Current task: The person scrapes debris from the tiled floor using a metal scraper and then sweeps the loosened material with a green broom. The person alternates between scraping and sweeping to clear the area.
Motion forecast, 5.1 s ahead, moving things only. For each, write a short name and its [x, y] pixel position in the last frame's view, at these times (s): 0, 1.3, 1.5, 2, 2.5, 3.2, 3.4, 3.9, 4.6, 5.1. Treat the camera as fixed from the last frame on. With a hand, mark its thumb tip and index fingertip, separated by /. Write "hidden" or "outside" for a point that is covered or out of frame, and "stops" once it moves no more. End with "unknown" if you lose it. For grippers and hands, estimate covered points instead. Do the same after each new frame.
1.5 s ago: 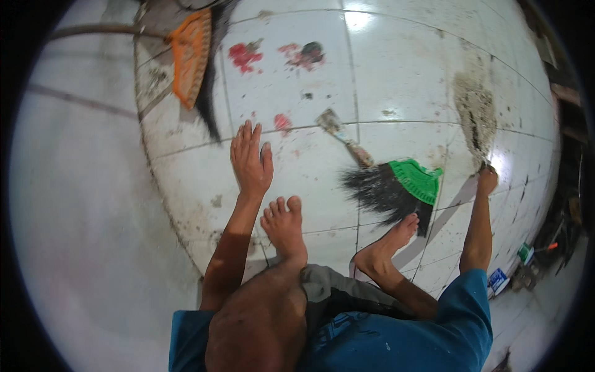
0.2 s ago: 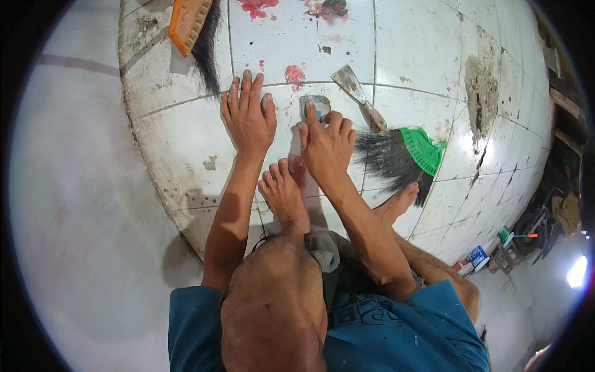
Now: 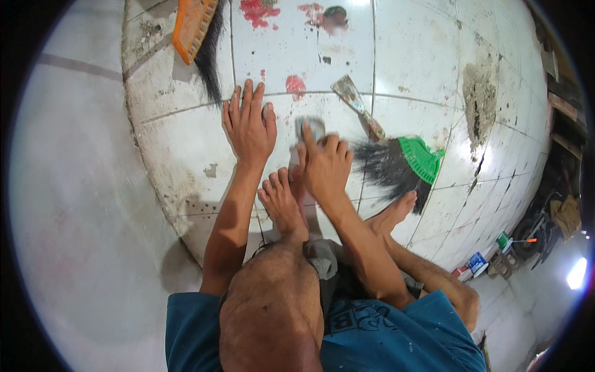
small gray-brown sandpaper piece: [311, 128] [289, 133] [287, 121] [279, 122] [281, 112] [283, 112] [277, 115] [274, 104] [300, 101] [312, 131]
right hand: [300, 146]/[307, 124] [282, 161]/[285, 133] [282, 155]/[282, 130] [277, 152]/[273, 124] [281, 145]/[277, 117] [282, 143]/[277, 116] [275, 148]/[271, 121] [273, 142]/[268, 111] [289, 140]/[294, 103] [299, 167]/[307, 132]

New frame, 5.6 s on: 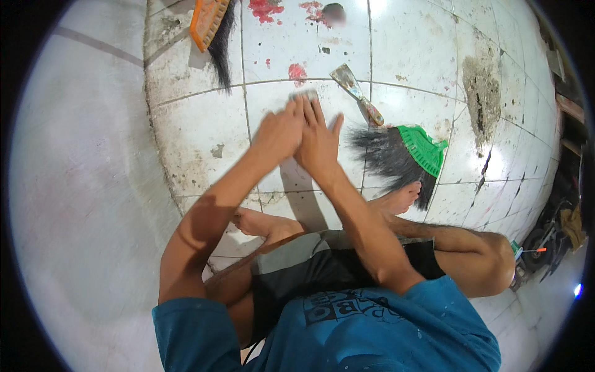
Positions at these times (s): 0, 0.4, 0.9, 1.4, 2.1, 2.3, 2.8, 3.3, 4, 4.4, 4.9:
small gray-brown sandpaper piece: [305, 100] [301, 70] [307, 85] [292, 68] [279, 80] [278, 64] [303, 72] [303, 76] [298, 79] [297, 70] [309, 79]
left hand: [294, 126]/[294, 99] [291, 95]/[291, 70] [304, 97]/[304, 89] [293, 88]/[285, 75] [281, 91]/[275, 79] [278, 79]/[274, 67] [303, 84]/[298, 75] [300, 85]/[296, 75] [294, 87]/[292, 78] [294, 83]/[293, 74] [303, 88]/[301, 80]
right hand: [293, 136]/[299, 100] [289, 107]/[295, 72] [291, 116]/[298, 83] [277, 107]/[285, 74] [265, 115]/[274, 83] [264, 101]/[273, 69] [289, 103]/[297, 73] [289, 107]/[294, 77] [282, 110]/[290, 81] [281, 100]/[289, 73] [291, 110]/[299, 82]

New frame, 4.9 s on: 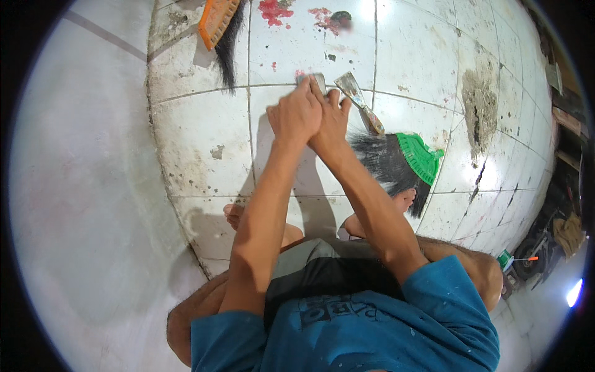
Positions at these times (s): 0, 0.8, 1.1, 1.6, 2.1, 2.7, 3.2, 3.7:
small gray-brown sandpaper piece: [313, 84] [300, 68] [298, 68] [311, 58] [318, 73] [304, 81] [308, 76] [305, 75]
left hand: [307, 92]/[306, 84] [279, 102]/[270, 80] stops
right hand: [294, 113]/[303, 86] [296, 105]/[294, 70] [298, 103]/[296, 69] [329, 48]/[315, 50] [320, 72]/[321, 61] [307, 93]/[298, 83] [312, 87]/[304, 75] [306, 91]/[302, 75]

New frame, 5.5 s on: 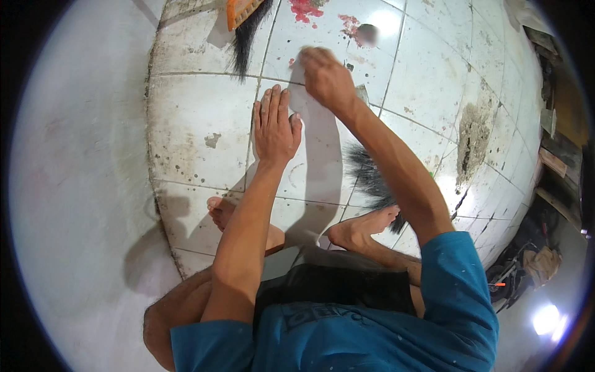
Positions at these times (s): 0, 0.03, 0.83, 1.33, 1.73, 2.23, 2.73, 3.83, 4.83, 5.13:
small gray-brown sandpaper piece: [308, 57] [310, 53] [298, 58] [315, 50] [309, 45] [290, 58] [282, 66] [311, 85] [329, 83] [316, 104]
right hand: [310, 72]/[304, 58] [308, 75]/[301, 62] [301, 78]/[292, 62] [313, 68]/[305, 53] [300, 71]/[294, 54] [296, 67]/[288, 55] [294, 76]/[284, 61] [321, 95]/[315, 80] [327, 104]/[321, 87] [322, 120]/[313, 106]

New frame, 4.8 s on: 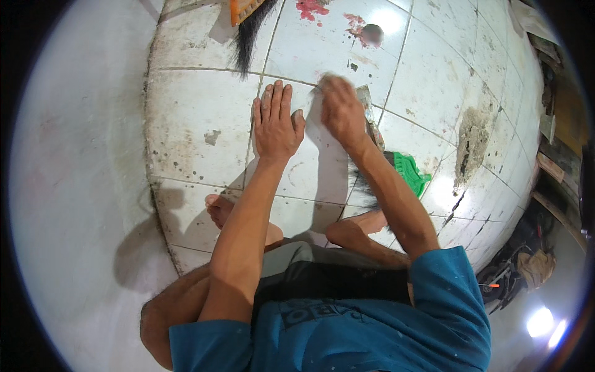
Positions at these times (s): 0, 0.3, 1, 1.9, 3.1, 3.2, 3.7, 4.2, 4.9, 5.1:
small gray-brown sandpaper piece: [328, 82] [314, 104] [320, 97] [328, 72] [332, 31] [332, 28] [312, 41] [318, 26] [323, 44] [281, 85]
left hand: [297, 112]/[286, 85] [294, 111]/[286, 84] [291, 111]/[286, 85] [292, 109]/[285, 84] [347, 54]/[333, 33] [328, 46]/[319, 29] [276, 59]/[281, 33] [280, 69]/[285, 43] [275, 61]/[287, 44] [244, 69]/[256, 50]
right hand: [326, 103]/[320, 86] [320, 120]/[311, 105] [318, 120]/[309, 106] [317, 95]/[315, 75] [310, 61]/[320, 30] [312, 58]/[319, 31] [303, 57]/[307, 35] [306, 42]/[314, 23] [309, 63]/[317, 44] [279, 101]/[279, 76]

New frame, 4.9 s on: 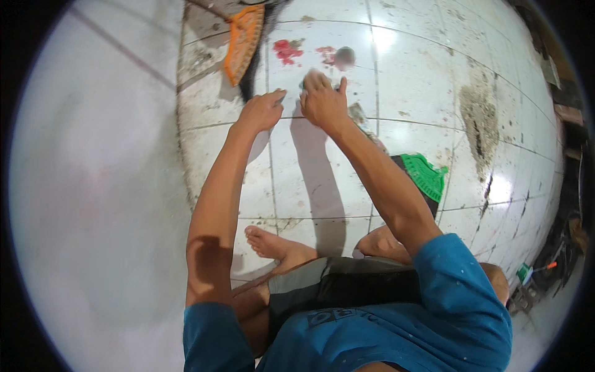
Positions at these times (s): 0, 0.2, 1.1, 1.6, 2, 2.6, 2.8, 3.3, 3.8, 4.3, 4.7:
small gray-brown sandpaper piece: [311, 81] [288, 125] [340, 169] [321, 196] [304, 198] [305, 210] [278, 176] [318, 197] [323, 186] [340, 143] [354, 131]
left hand: [277, 107]/[283, 90] [253, 119]/[259, 102] [247, 153]/[254, 132] [256, 155]/[262, 135] [255, 156]/[261, 135] [251, 162]/[259, 140] [248, 164]/[257, 140] [253, 163]/[260, 136] [257, 161]/[259, 133] [263, 159]/[262, 136] [272, 158]/[272, 136]
right hand: [305, 101]/[306, 83] [289, 139]/[284, 118] [323, 190]/[333, 167] [312, 213]/[318, 190] [298, 217]/[296, 197] [293, 226]/[289, 205] [276, 200]/[277, 177] [307, 212]/[312, 190] [309, 207]/[318, 184] [334, 163]/[335, 140] [362, 126]/[349, 118]

